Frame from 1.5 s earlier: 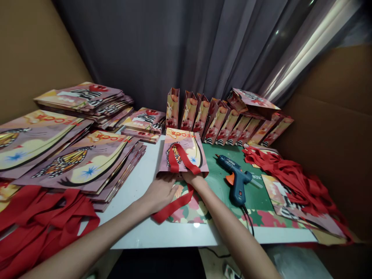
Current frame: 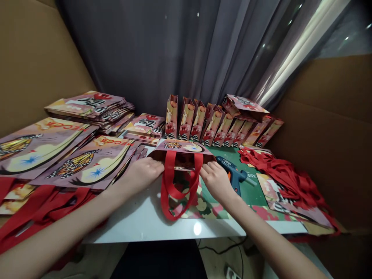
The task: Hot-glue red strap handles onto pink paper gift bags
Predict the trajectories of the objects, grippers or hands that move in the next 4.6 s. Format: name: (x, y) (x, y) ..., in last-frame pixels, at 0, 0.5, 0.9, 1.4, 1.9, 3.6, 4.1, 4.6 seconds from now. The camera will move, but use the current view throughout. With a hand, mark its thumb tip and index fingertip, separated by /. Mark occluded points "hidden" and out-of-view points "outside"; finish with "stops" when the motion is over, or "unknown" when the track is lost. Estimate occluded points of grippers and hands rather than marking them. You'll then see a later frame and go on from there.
pink butterfly gift bag with red handles: (181, 152) (182, 160) (185, 162) (186, 164) (185, 166) (174, 186) (172, 169) (184, 158)
right hand: (202, 170)/(200, 176) (206, 177)/(204, 186) (199, 185)/(197, 191) (205, 184)/(201, 190) (201, 185)/(195, 188) (217, 211)/(228, 193) (221, 200)/(228, 186) (213, 178)/(216, 162)

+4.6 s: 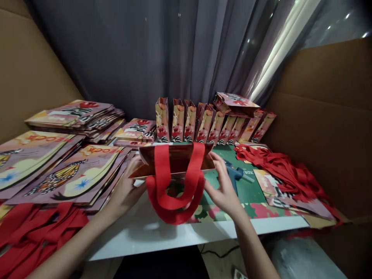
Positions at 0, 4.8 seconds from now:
pink butterfly gift bag with red handles: (173, 161) (124, 260)
left hand: (152, 180)/(154, 168) (116, 228)/(124, 213)
right hand: (204, 180)/(206, 162) (167, 223)/(168, 212)

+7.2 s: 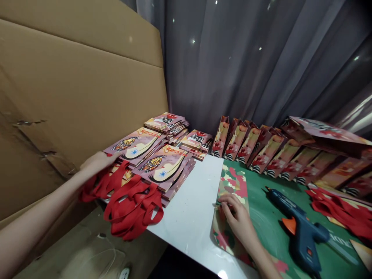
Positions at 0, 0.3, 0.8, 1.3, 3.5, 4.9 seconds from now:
pink butterfly gift bag: (220, 137) (220, 137) (220, 137) (222, 135) (231, 166) (230, 162)
red strap handle: hidden hidden hidden hidden (247, 217) (266, 215)
right hand: (223, 202)/(218, 204) (223, 203)/(218, 205) (218, 149)/(216, 138) (225, 137)/(224, 138) (232, 193)/(233, 207) (233, 190)/(232, 200)

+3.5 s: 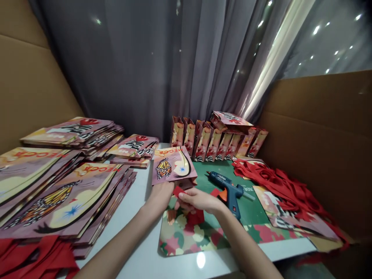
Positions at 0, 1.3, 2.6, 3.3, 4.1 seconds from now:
red strap handle: (191, 211) (207, 200) stops
left hand: (173, 191)/(173, 194) (169, 186)/(172, 187) (173, 185)/(174, 185) (174, 185)/(177, 183) unknown
right hand: (175, 195)/(178, 208) (179, 189)/(179, 200) (180, 187)/(180, 193) (181, 187)/(182, 191) (179, 193)/(181, 198)

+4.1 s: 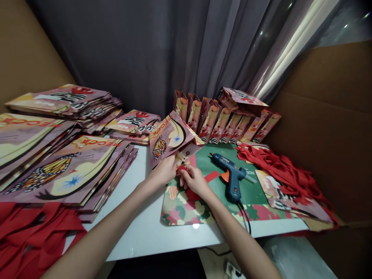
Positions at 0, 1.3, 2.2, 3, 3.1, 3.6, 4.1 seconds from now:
red strap handle: (207, 179) (194, 188) (193, 191) (192, 190) (192, 189) (191, 189) (189, 189)
right hand: (181, 172)/(182, 177) (186, 164)/(192, 173) (186, 169)/(191, 179) (187, 165)/(190, 174) (185, 165)/(188, 172) stops

